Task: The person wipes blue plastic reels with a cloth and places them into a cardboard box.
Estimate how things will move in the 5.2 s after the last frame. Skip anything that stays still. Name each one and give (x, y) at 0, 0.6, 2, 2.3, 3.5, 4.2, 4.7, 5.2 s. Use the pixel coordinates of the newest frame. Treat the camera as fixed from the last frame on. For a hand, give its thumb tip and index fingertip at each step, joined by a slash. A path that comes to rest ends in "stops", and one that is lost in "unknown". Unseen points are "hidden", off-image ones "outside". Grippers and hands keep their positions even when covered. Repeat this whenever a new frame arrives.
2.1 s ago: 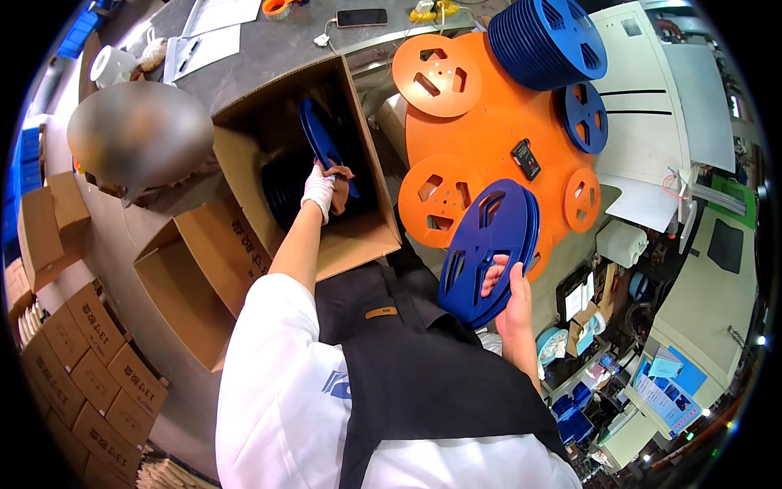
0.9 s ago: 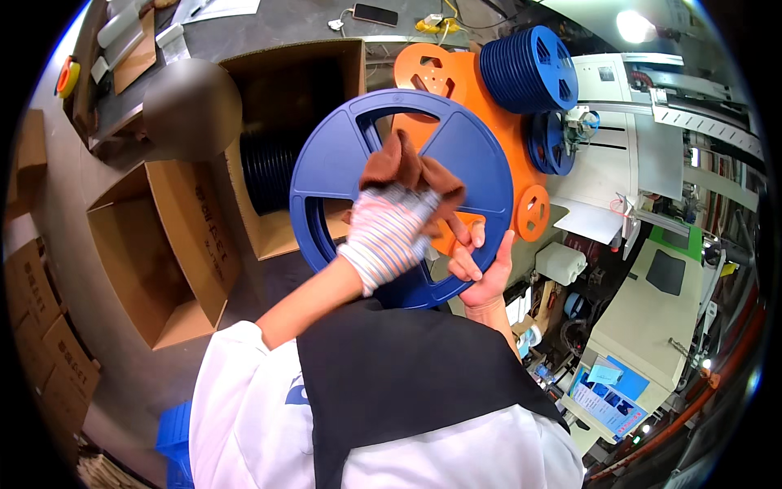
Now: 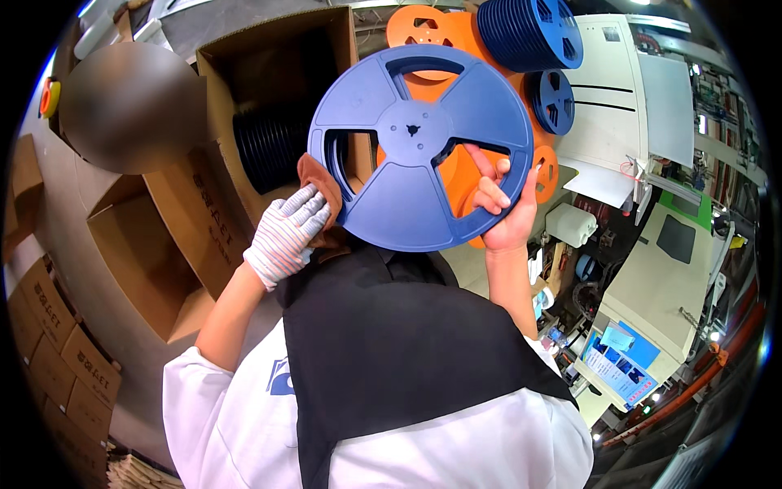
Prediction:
brown cloth: (320, 186) (311, 224) (292, 159) (314, 133) (359, 116) (285, 128) (292, 206) (280, 234)
blue plastic reel: (415, 141) (347, 128) (278, 108) (298, 90) hidden hidden hidden hidden
blue plastic reel: hidden (490, 139) (469, 196) (470, 202) (402, 152) (411, 132) (342, 96) (279, 164)
left hand: (310, 236)/(325, 208) (302, 220)/(302, 197) (280, 136)/(280, 131) (304, 114)/(303, 114) (397, 173)/(397, 129) (317, 183)/(322, 151) (285, 196)/(285, 179) (265, 237)/(266, 230)
right hand: (541, 169)/(508, 167) (549, 149)/(515, 135) (524, 207)/(500, 198) (526, 219)/(502, 209) (511, 188)/(474, 199) (539, 163)/(506, 171) (489, 72)/(405, 69) (346, 70)/(344, 70)

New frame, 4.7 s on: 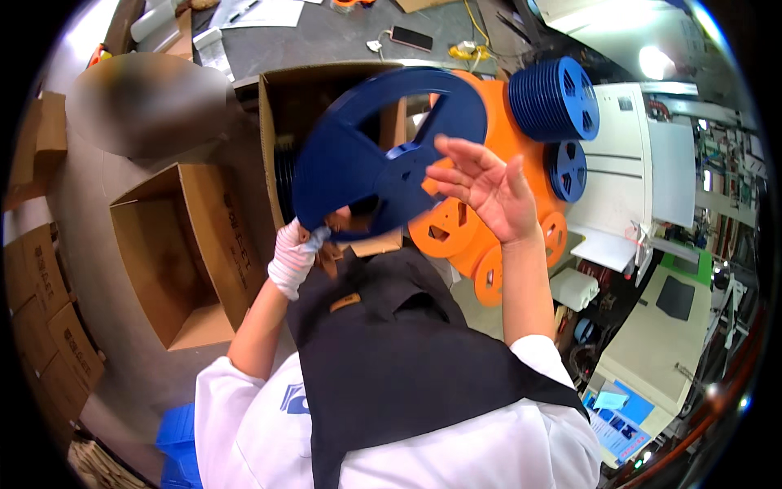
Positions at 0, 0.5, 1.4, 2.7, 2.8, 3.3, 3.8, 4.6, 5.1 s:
brown cloth: (331, 244) (309, 269) (318, 260) (346, 169) (346, 171) (317, 244) (340, 268) (338, 245) (269, 192)
blue plastic reel: (391, 153) (316, 203) (304, 221) (341, 134) (343, 132) hidden hidden hidden hidden
stack of blue plastic reels: (571, 98) (571, 98) (571, 98) (571, 98) (571, 98) (571, 98) (572, 100) (559, 133) (409, 234)
left hand: (325, 235)/(328, 219) (296, 269)/(294, 262) (312, 276)/(305, 270) (351, 173)/(346, 168) (351, 173)/(347, 163) (318, 242)/(317, 233) (336, 264)/(332, 256) (332, 248)/(328, 237) (272, 213)/(267, 187)
right hand: (525, 153)/(457, 141) (389, 125)/(386, 125) (357, 121)/(364, 114) (382, 136)/(386, 137) (377, 143)/(380, 141) (411, 227)/(413, 218) (549, 78)/(564, 83) (539, 159)/(541, 153) (513, 291)/(494, 288)

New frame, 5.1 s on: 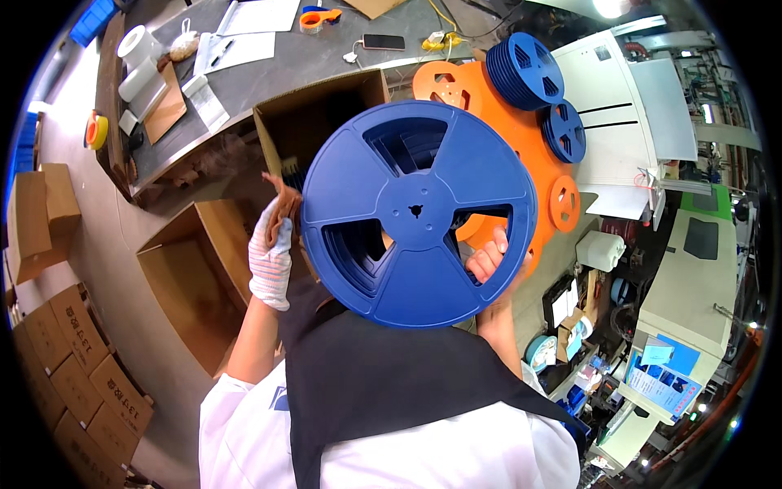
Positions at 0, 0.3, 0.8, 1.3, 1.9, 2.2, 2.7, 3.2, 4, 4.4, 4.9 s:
brown cloth: (283, 205) (399, 204) (369, 261) (357, 298) (297, 299) (298, 269) (336, 201) (340, 210) (396, 246) (420, 220) (342, 220)
stack of blue plastic reels: (418, 218) (418, 252) (465, 312) (473, 320) (461, 292) (455, 303) (443, 339) (455, 341) (438, 286) (432, 287) (441, 279)
blue plastic reel: (417, 211) (415, 246) (462, 301) (466, 308) (341, 202) (316, 190) (334, 151) hidden hidden hidden hidden
left hand: (290, 224)/(281, 202) (411, 277)/(431, 241) (363, 293)/(388, 277) (354, 326)/(384, 316) (270, 255)/(280, 248) (283, 223)/(288, 219) (332, 165)/(331, 170) (345, 185)/(349, 188) (412, 306)/(431, 267) (440, 288)/(459, 249) (334, 287)/(360, 262)
right hand: (525, 249)/(506, 250) (521, 293)/(501, 296) (538, 346)/(519, 347) (559, 326)/(534, 322) (524, 303)/(507, 299) (508, 324)/(494, 319) (485, 371)/(473, 364) (493, 387)/(479, 377) (522, 344)/(485, 342) (518, 340)/(480, 339) (536, 337)/(506, 338)

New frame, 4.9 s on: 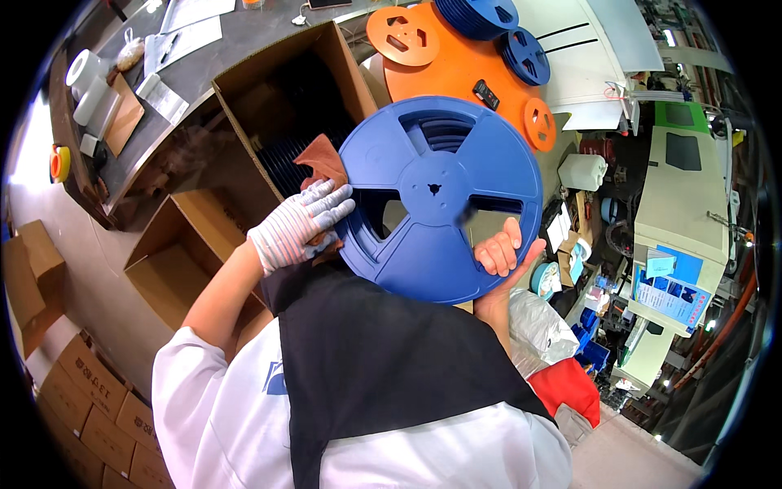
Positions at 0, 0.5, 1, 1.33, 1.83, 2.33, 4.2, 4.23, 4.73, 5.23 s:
brown cloth: (321, 164) (329, 183) (293, 255) (288, 220) (296, 163) (325, 179) (335, 227) (332, 222) (283, 231) (286, 168)
stack of blue plastic reels: (437, 199) (442, 189) (461, 204) (447, 209) (442, 234) (457, 227) (461, 179) (467, 183) (451, 209) (444, 231)
blue plastic reel: (435, 193) (431, 181) (328, 156) (291, 153) (287, 117) hidden hidden hidden hidden hidden
blue plastic reel: hidden hidden hidden hidden hidden hidden (360, 147) (355, 149) (329, 159) (280, 137)
left hand: (328, 236)/(349, 202) (330, 237)/(349, 220) (278, 227)/(286, 213) (278, 192)/(279, 185) (292, 136)/(290, 133) (308, 167)/(321, 162) (304, 227)/(309, 206) (304, 224)/(307, 204) (267, 218)/(275, 205) (276, 157)/(275, 150)
right hand: (548, 241)/(519, 247) (550, 183)/(500, 173) (516, 202)/(493, 204) (494, 218)/(475, 219) (472, 255)/(456, 256) (496, 259)/(479, 254) (510, 147)/(471, 143) (510, 154)/(476, 150) (503, 198)/(481, 196) (491, 232)/(473, 229)

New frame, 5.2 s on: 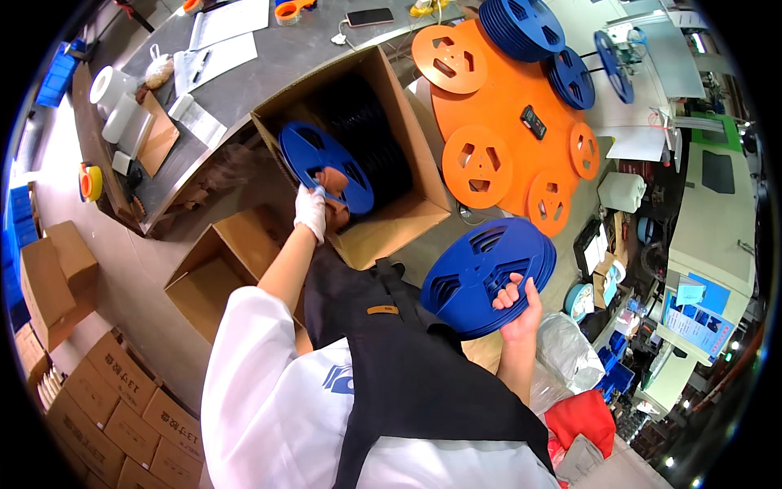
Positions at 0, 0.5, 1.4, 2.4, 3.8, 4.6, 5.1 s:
brown cloth: (332, 198) (348, 177) (374, 156) (434, 261) (330, 204) (338, 161) (334, 229)
stack of blue plastic reels: (487, 276) (490, 296) (494, 237) (499, 258) (499, 262) (494, 279) (492, 267)
blue plastic reel: (326, 166) (334, 148) hidden hidden hidden hidden hidden
blue plastic reel: hidden hidden (500, 238) (496, 253) (336, 183) (335, 144) (330, 135)
left hand: (322, 187)/(321, 179) (343, 166)/(339, 162) (358, 211)/(359, 181) (411, 311)/(431, 290) (321, 199)/(324, 194) (340, 156)/(341, 153) (330, 210)/(326, 215)
right hand: (532, 280)/(516, 277) (532, 309)/(515, 304) (591, 303)/(568, 305) (611, 293)/(582, 292) (536, 264)/(513, 262) (521, 293)/(502, 289) (515, 282)/(496, 280)

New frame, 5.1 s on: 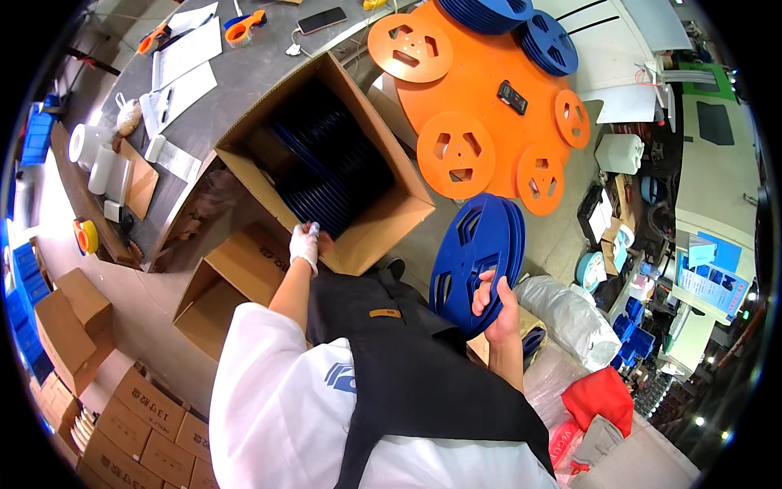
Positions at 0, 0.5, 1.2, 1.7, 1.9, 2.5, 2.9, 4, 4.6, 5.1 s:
brown cloth: (321, 241) (317, 242) (364, 319) (335, 316) (337, 312) (314, 284) (328, 293) (422, 320) (402, 292) (386, 270)
stack of blue plastic reels: (478, 264) (478, 254) (480, 232) (525, 241) (527, 234) (517, 217) (509, 209) (474, 235) (521, 178) (412, 223)
blue plastic reel: hidden hidden (470, 221) (374, 217) (374, 208) (304, 176) (323, 186) (444, 210) (458, 217) (370, 230)
left hand: (313, 224)/(311, 229) (301, 220)/(302, 223) (382, 285)/(402, 265) (312, 278)/(323, 268) (307, 272)/(315, 262) (292, 257)/(289, 240) (315, 261)/(315, 246) (439, 297)/(441, 275) (403, 291)/(416, 270) (328, 248)/(353, 239)
right hand: (504, 277)/(484, 277) (526, 266)/(496, 263) (603, 254)/(550, 228) (560, 237)/(553, 227) (587, 258)/(571, 238) (595, 285)/(583, 260) (597, 268)/(580, 239) (476, 224)/(468, 208) (503, 216)/(488, 205) (409, 329)/(398, 313)

